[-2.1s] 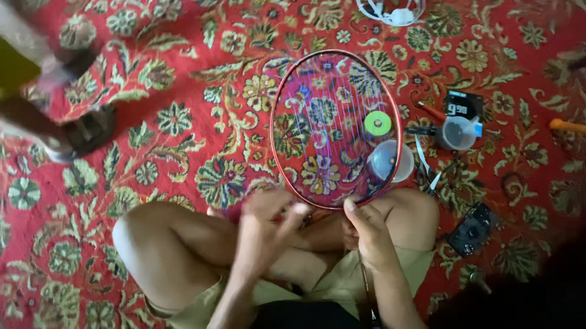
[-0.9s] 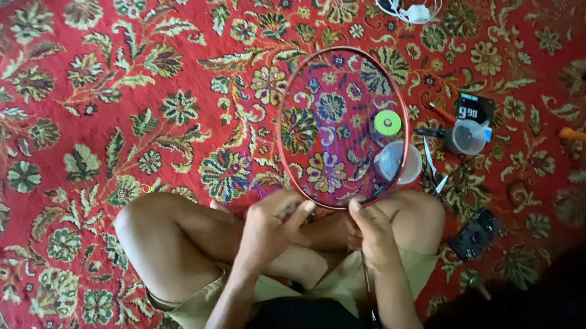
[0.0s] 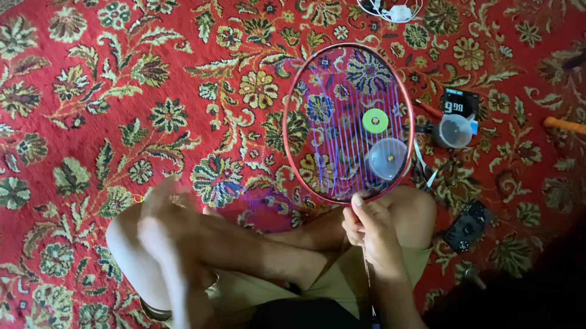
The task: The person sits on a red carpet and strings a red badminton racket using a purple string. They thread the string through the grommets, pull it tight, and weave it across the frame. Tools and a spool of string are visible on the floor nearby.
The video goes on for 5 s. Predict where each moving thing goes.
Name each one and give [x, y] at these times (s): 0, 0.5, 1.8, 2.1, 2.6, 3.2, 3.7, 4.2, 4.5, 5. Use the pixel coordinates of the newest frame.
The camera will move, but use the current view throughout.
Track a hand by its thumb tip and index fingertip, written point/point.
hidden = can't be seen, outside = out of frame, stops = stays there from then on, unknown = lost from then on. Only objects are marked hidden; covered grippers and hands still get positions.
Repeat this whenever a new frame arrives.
red badminton racket: [348, 124] [354, 123] [373, 102] [350, 112] [324, 124] [333, 121] [333, 120] [329, 124] [324, 138] [326, 142]
purple racket string: [264, 203] [262, 202] [290, 206] [285, 210] [278, 211] [276, 203] [278, 203] [274, 206] [266, 210] [263, 178]
left hand: [180, 196]/[179, 193] [200, 212]/[199, 213] [314, 245]/[310, 266] [341, 246]/[330, 273] [267, 207]/[281, 195] [272, 191]/[278, 195] [277, 190]/[280, 193] [278, 194]/[278, 180] [281, 193]/[282, 192] [265, 136]/[268, 146]
right hand: [355, 198]/[363, 227] [355, 195]/[362, 225] [372, 177]/[371, 204] [352, 183]/[342, 201] [318, 206]/[324, 218] [324, 214]/[342, 226] [324, 214]/[333, 227] [320, 218]/[321, 227] [314, 225]/[350, 246] [317, 229]/[349, 253]

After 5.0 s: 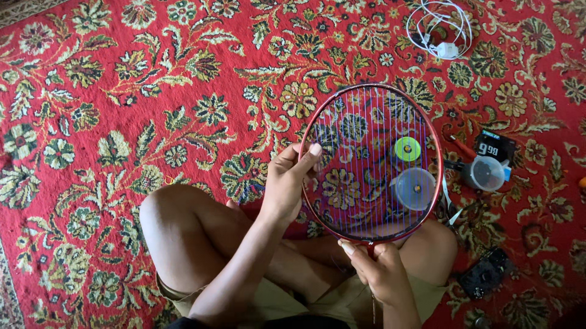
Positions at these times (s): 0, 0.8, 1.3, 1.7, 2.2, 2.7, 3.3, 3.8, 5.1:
red badminton racket: [371, 164] [365, 166] [368, 166] [367, 166] [365, 166] [364, 166] [372, 164] [371, 164] [408, 144]
purple racket string: [307, 187] [294, 202] [288, 205] [288, 206] [290, 206] [293, 205] [319, 195] [321, 197] [323, 201]
left hand: [316, 149]/[317, 158] [264, 125]/[276, 119] [293, 130]/[298, 130] [296, 129]/[300, 139] [306, 126]/[317, 128] [309, 134]/[313, 123] [327, 210]/[326, 161] [331, 223]/[336, 185] [278, 214]/[292, 208]
right hand: [345, 246]/[375, 276] [344, 245]/[374, 270] [345, 247]/[374, 271] [344, 248]/[374, 272] [341, 249]/[373, 269] [340, 248]/[374, 268] [347, 248]/[377, 276] [346, 248]/[376, 275] [376, 229]/[394, 258]

